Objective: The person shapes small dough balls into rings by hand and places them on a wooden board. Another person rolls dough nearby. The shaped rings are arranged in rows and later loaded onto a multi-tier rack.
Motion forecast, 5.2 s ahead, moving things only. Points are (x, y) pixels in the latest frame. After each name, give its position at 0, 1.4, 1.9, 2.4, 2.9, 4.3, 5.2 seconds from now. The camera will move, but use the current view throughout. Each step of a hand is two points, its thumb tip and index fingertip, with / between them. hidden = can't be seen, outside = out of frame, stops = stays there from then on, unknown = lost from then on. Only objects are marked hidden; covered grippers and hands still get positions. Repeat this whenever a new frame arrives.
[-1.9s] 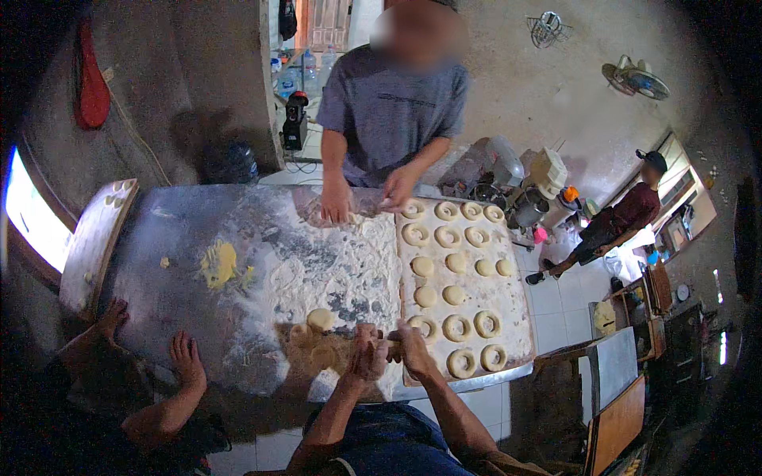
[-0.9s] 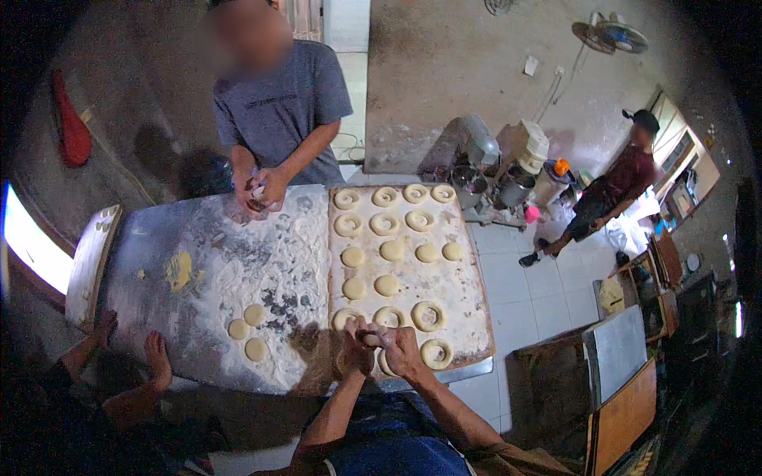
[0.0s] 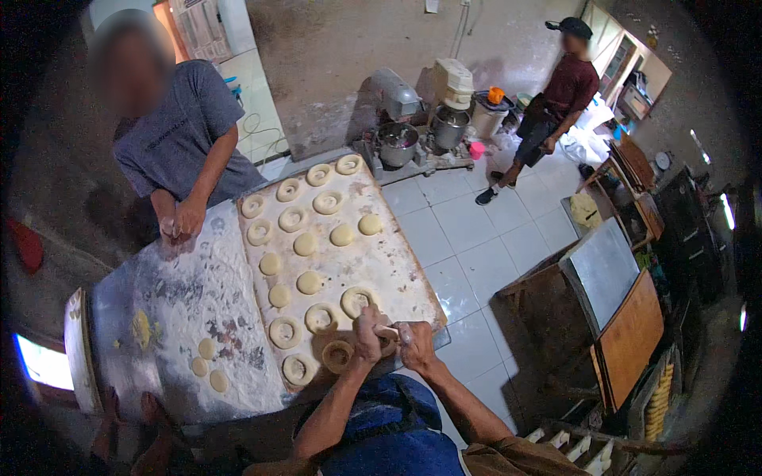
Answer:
dough piece: (387, 332) (415, 310) stops
dough piece: (219, 381) (219, 381) (223, 379) (217, 365) (207, 368) (281, 334) (402, 292)
left hand: (370, 310)/(374, 313) (414, 314)/(399, 299) (222, 382)/(210, 380) (220, 372)/(213, 359) (219, 369)/(215, 352) (283, 324)/(290, 319) (375, 273)/(376, 277)
right hand: (397, 329)/(394, 337) (436, 321)/(446, 304) (416, 333)/(416, 323) (230, 371)/(228, 359) (219, 380)/(203, 355) (279, 336)/(294, 348) (404, 285)/(403, 291)

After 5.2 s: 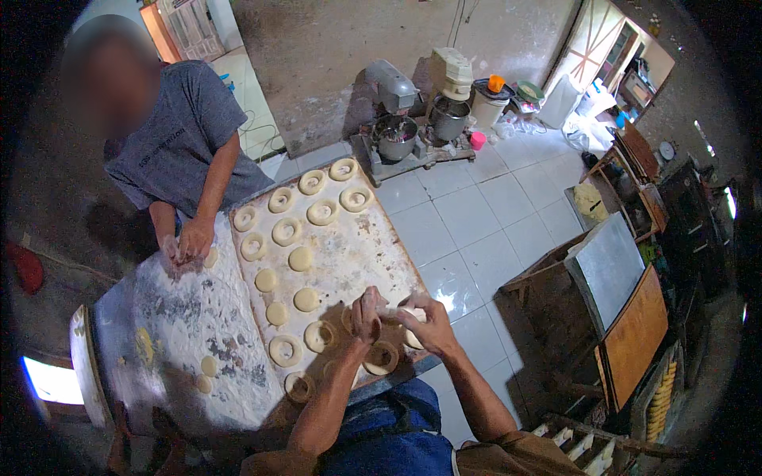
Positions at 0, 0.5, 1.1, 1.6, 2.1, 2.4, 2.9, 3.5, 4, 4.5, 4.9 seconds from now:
dough piece: (402, 314) (391, 295) (399, 301) stops
dough piece: (277, 313) (277, 313) (283, 309) (231, 384) (220, 381) (219, 379) (232, 377) (279, 352) (306, 351) (303, 352) (299, 355)
dough piece: (306, 299) (306, 299) (326, 286) (247, 350) stops
left hand: (374, 292)/(376, 294) (399, 290)/(391, 284) (295, 308)/(279, 301) (236, 384)/(227, 381) (222, 384)/(226, 377) (226, 383)/(224, 373) (229, 385)/(220, 367) (261, 337)/(277, 339) (292, 341)/(297, 341) (283, 341)/(296, 347) (270, 346)/(293, 347)
right hand: (404, 307)/(404, 312) (419, 300)/(426, 278) (314, 300)/(317, 291) (253, 348)/(250, 334) (226, 387)/(225, 373) (227, 387)/(222, 360) (243, 352)/(250, 359) (273, 336)/(293, 353) (298, 348)/(316, 352) (296, 351)/(311, 354) (295, 353)/(310, 355)

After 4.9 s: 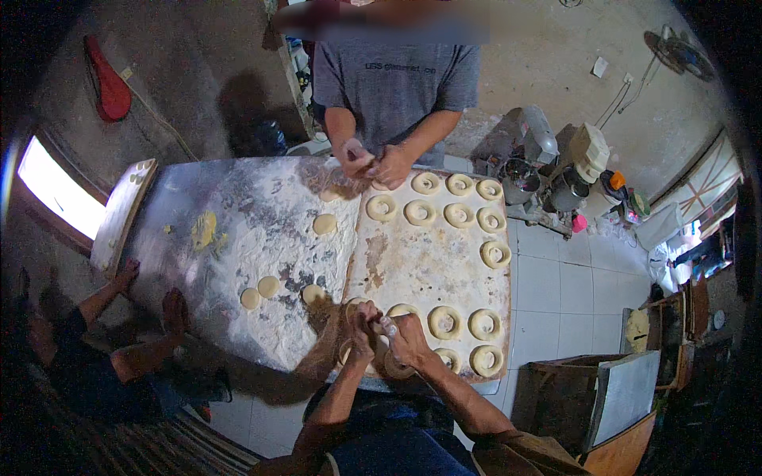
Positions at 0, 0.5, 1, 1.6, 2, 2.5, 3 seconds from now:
dough piece: (382, 326) (367, 314) (373, 275) (365, 279) stops
dough piece: (269, 287) (269, 287) (269, 287) (271, 292) (265, 291) (267, 301) (296, 306)
left hand: (352, 304)/(369, 315) (343, 286)/(357, 288) (368, 272)/(359, 262) (280, 293)/(275, 279) (268, 294)/(269, 289) (277, 301)/(275, 289) (288, 303)/(296, 283)
right hand: (380, 322)/(387, 331) (371, 309)/(371, 311) (384, 300)/(394, 271) (314, 319)/(312, 300) (279, 301)/(284, 290) (280, 311)/(288, 282) (321, 292)/(314, 294)

